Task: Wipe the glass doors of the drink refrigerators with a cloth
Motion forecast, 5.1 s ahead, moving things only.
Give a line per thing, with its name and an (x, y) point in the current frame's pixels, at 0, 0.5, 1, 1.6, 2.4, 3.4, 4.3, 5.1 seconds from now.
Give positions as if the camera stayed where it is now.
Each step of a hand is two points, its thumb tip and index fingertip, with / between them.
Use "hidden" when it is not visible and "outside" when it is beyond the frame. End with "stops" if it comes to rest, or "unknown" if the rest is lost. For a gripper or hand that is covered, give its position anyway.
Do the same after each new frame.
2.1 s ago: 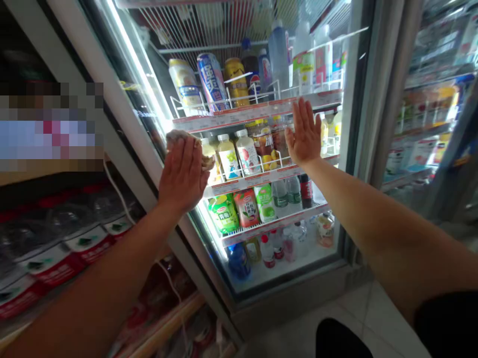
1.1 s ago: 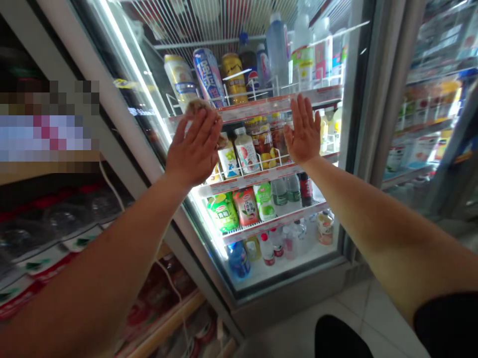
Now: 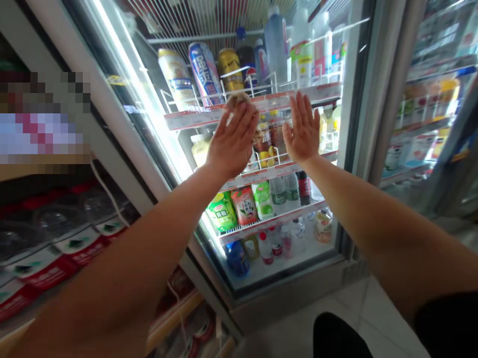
beige crumpled cloth: (240, 109) (249, 106) (254, 109) (214, 99) (187, 131) (160, 131) (193, 113) (220, 107)
left hand: (251, 141)/(258, 113) (259, 136)/(267, 109) (258, 138)/(272, 115) (229, 137)/(234, 108) (207, 163)/(207, 134) (197, 168)/(178, 133) (228, 152)/(216, 115) (245, 149)/(243, 113)

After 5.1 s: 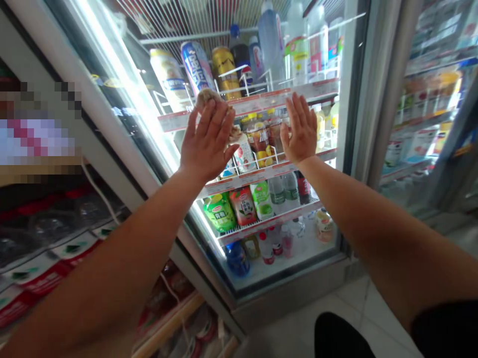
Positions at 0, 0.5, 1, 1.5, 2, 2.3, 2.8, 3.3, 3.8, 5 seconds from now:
beige crumpled cloth: (212, 107) (222, 101) (245, 97) (254, 85) (270, 108) (268, 117) (265, 110) (261, 102) (248, 85) (298, 85)
left hand: (240, 149)/(236, 112) (253, 142)/(247, 106) (267, 139)/(267, 105) (282, 124)/(277, 87) (275, 150)/(278, 114) (233, 157)/(228, 126) stops
right hand: (285, 126)/(284, 99) (284, 125)/(284, 99) (285, 125)/(285, 101) (274, 139)/(276, 107) (275, 143)/(268, 123) (275, 145)/(271, 128) (268, 132)/(258, 108) (256, 131)/(252, 99) (243, 114)/(238, 85) (282, 109)/(287, 82)

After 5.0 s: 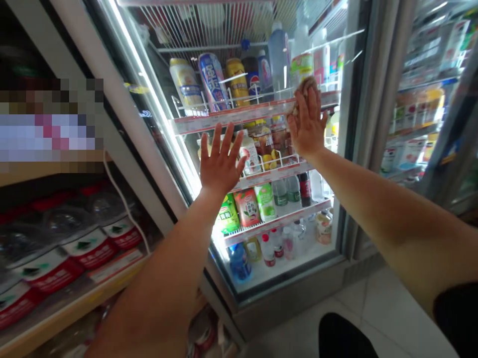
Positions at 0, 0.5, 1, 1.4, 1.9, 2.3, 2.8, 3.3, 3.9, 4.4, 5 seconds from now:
beige crumpled cloth: (306, 95) (317, 82) (344, 104) (323, 153) (300, 132) (275, 143) (255, 119) (255, 79) (253, 105) (256, 149) (246, 84)
right hand: (292, 116)/(297, 93) (301, 102)/(312, 77) (327, 117)/(343, 96) (312, 169)/(316, 147) (289, 155)/(294, 130) (272, 167)/(268, 144) (253, 147)/(247, 119) (252, 114)/(245, 84) (253, 135)/(245, 107) (261, 171)/(248, 155) (248, 119)/(239, 90)

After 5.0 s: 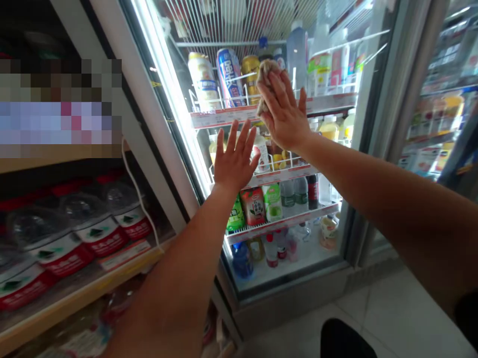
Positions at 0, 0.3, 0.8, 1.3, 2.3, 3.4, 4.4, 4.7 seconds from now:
beige crumpled cloth: (267, 80) (265, 71) (237, 122) (247, 133) (267, 140) (253, 155) (249, 114) (243, 99)
left hand: (259, 153)/(258, 126) (259, 154)/(258, 126) (254, 156)/(253, 133) (259, 164)/(262, 147) (272, 164)/(284, 142) (250, 178)/(265, 157) (253, 145)/(260, 114) (262, 137)/(258, 102)
right hand: (266, 115)/(259, 85) (260, 109)/(256, 78) (252, 141)/(235, 115) (289, 136)/(289, 109) (291, 136)/(290, 110) (292, 137)/(289, 113) stops

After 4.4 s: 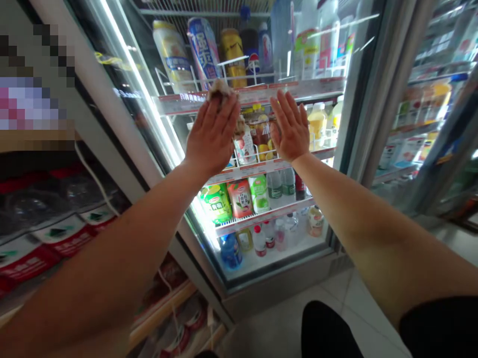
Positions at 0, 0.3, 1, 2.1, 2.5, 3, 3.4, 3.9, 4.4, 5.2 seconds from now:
beige crumpled cloth: (223, 99) (214, 81) (247, 135) (219, 102) (210, 32) (222, 26) (234, 85) (257, 160) (218, 115) (229, 114)
left hand: (230, 135)/(236, 100) (240, 126)/(232, 85) (243, 160)/(260, 139) (222, 139)/(237, 111) (225, 94)/(229, 39) (238, 80)/(239, 28) (242, 126)/(251, 90) (255, 183)/(271, 166) (229, 151)/(238, 117) (248, 154)/(242, 117)
right hand: (273, 126)/(270, 101) (273, 126)/(270, 100) (274, 127)/(270, 101) (274, 126)/(270, 99) (274, 126)/(270, 101) (274, 127)/(270, 100) (275, 126)/(270, 101) (275, 127)/(271, 102) (275, 127)/(271, 101) (250, 157)/(243, 123)

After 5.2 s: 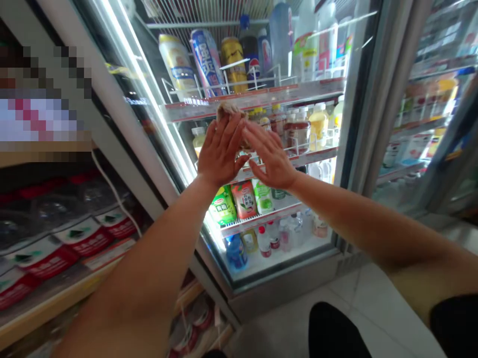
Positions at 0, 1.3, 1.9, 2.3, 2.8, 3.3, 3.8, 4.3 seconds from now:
beige crumpled cloth: (232, 118) (230, 171) (229, 153) (222, 119) (190, 35) (192, 51) (198, 42) (211, 65)
left hand: (250, 156)/(244, 121) (209, 143)/(196, 111) stops
right hand: (253, 159)/(245, 126) (239, 189)/(226, 176) (241, 170)/(225, 161) (235, 142)/(220, 121) (199, 71)/(179, 27) (204, 85)/(185, 48) (212, 82)/(193, 45) (218, 96)/(208, 64)

